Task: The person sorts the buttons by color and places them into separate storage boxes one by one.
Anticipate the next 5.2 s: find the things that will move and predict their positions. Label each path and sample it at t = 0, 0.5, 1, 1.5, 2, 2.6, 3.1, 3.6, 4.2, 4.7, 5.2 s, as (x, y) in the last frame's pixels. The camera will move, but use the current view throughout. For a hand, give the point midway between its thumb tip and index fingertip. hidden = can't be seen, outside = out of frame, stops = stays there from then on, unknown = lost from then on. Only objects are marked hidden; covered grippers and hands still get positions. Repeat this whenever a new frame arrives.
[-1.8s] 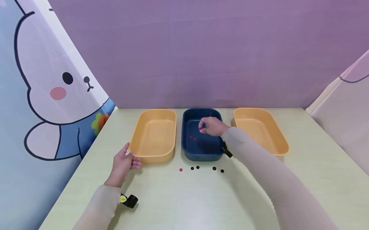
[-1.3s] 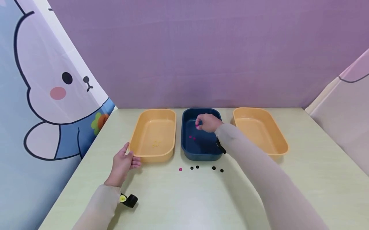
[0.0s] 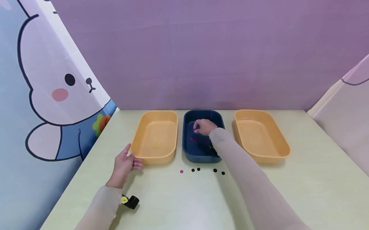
pink button: (194, 130) (196, 132) (196, 135) (195, 135) (195, 139) stops
right hand: (193, 131) (195, 134) (194, 135) (194, 135) (192, 133) (189, 140) (184, 155) (180, 170) (179, 175) stops

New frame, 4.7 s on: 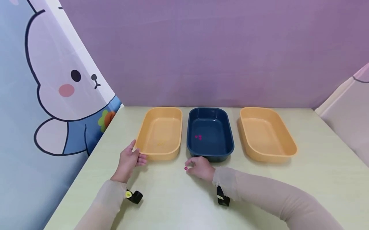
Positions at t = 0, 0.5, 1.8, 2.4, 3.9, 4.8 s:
pink button: (186, 169) (186, 168) (184, 173) (185, 174) (195, 155) (197, 132)
right hand: (184, 171) (183, 169) (183, 176) (184, 178) (194, 156) (197, 132)

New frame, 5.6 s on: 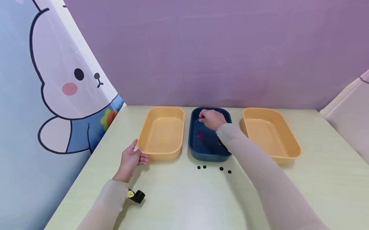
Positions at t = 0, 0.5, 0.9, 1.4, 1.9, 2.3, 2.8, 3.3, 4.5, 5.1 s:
pink button: (200, 119) (203, 123) (204, 129) (204, 133) stops
right hand: (198, 120) (202, 124) (203, 130) (203, 130) (201, 127) (208, 132) (231, 150) (235, 168) (229, 173) (227, 175)

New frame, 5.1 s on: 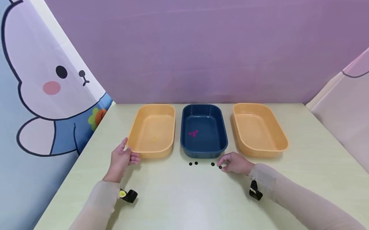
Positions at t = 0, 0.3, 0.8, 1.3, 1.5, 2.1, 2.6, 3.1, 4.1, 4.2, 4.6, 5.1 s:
black button: (220, 167) (221, 168) (222, 167) (225, 166) (227, 165) (234, 156) (246, 143) (255, 134) (250, 116) (248, 117) (247, 118) (245, 122)
right hand: (218, 171) (220, 172) (221, 170) (223, 170) (225, 168) (233, 159) (245, 146) (253, 137) (249, 119) (247, 119) (246, 120) (244, 125)

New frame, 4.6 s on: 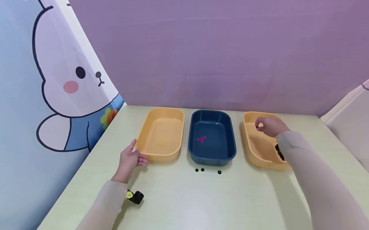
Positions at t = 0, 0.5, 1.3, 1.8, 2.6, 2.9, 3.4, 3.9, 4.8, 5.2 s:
black button: (257, 127) (255, 131) (254, 137) (252, 142) stops
right hand: (256, 129) (254, 134) (253, 139) (251, 139) (243, 135) (235, 141) (227, 152) (221, 166) (218, 174) (218, 177)

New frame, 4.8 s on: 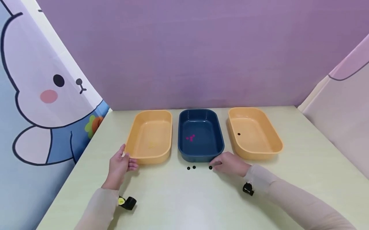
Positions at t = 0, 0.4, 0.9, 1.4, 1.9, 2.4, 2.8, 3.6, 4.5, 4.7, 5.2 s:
black button: (210, 167) (211, 170) (212, 171) (219, 172) (230, 169) (243, 160) (257, 151) (260, 135) (254, 125) (252, 124) (248, 127)
right hand: (210, 169) (210, 172) (211, 174) (219, 175) (230, 168) (244, 161) (257, 151) (259, 136) (254, 126) (252, 125) (249, 129)

